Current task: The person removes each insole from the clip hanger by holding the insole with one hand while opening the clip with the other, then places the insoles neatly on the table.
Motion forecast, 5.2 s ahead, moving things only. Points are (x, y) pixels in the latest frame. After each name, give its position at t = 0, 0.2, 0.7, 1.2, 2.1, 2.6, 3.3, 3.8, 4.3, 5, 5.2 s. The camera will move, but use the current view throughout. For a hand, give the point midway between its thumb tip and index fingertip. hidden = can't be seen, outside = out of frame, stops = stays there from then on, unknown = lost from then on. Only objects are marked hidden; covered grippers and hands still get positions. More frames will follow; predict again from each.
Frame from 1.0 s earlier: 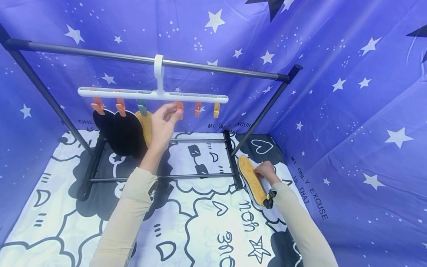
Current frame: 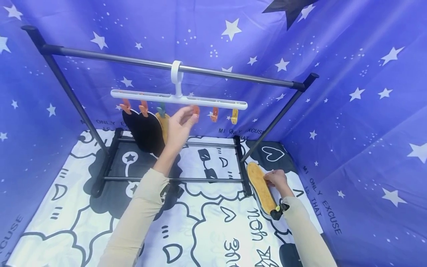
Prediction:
yellow insole: (164, 131) (164, 131) (164, 131) (164, 131) (164, 131) (164, 131) (170, 143) stops
left hand: (202, 111) (201, 111) (201, 110) (168, 108) (169, 108) (168, 106) (169, 107) (170, 108) (169, 107) stops
right hand: (270, 180) (271, 178) (261, 162) (235, 145) (192, 132) (185, 135) (187, 135) (187, 137) (185, 137) stops

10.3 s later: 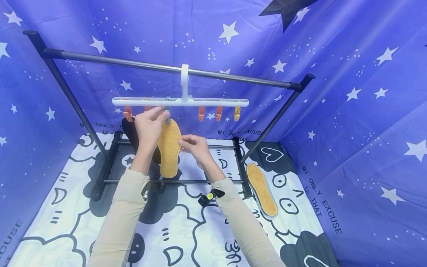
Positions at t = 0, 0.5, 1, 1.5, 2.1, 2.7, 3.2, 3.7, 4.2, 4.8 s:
yellow insole: (169, 148) (169, 148) (170, 148) (170, 149) (172, 148) (172, 148) (173, 149) (174, 150) (178, 151) (183, 153)
right hand: (184, 141) (183, 141) (184, 141) (184, 141) (185, 141) (186, 141) (187, 142) (188, 143) (192, 144) (198, 146)

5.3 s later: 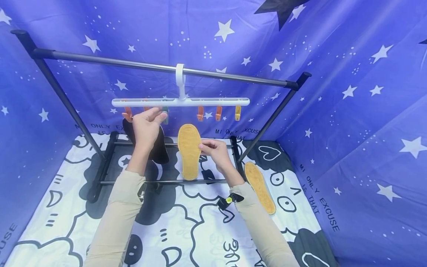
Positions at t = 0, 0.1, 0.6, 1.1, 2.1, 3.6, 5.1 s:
yellow insole: (189, 152) (191, 152) (201, 152) (216, 153) (238, 155) (254, 161) (262, 178)
right hand: (204, 145) (206, 145) (216, 146) (230, 146) (252, 149) (269, 153) (274, 167)

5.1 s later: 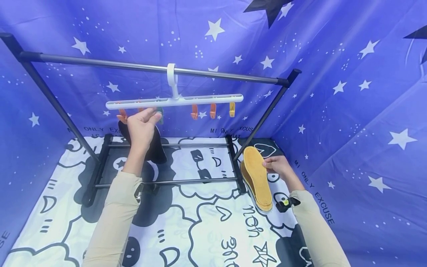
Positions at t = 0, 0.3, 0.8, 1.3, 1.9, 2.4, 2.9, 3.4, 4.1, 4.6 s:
yellow insole: (258, 176) (258, 176) (258, 180) (258, 182) (257, 184) stops
right hand: (268, 164) (268, 164) (268, 168) (266, 170) (265, 172) (265, 173) stops

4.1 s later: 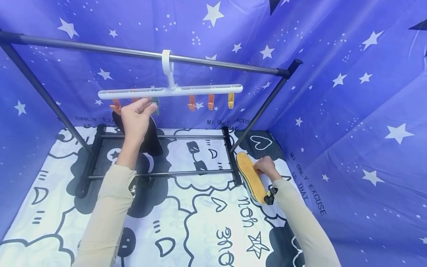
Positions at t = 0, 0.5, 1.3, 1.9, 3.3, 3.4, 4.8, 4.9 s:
left hand: (159, 100) (158, 99) (157, 100) (159, 103) (139, 105) (140, 106) (144, 107) (144, 107)
right hand: (261, 168) (261, 169) (261, 168) (247, 143) (179, 126) (176, 127) (166, 133) (166, 134)

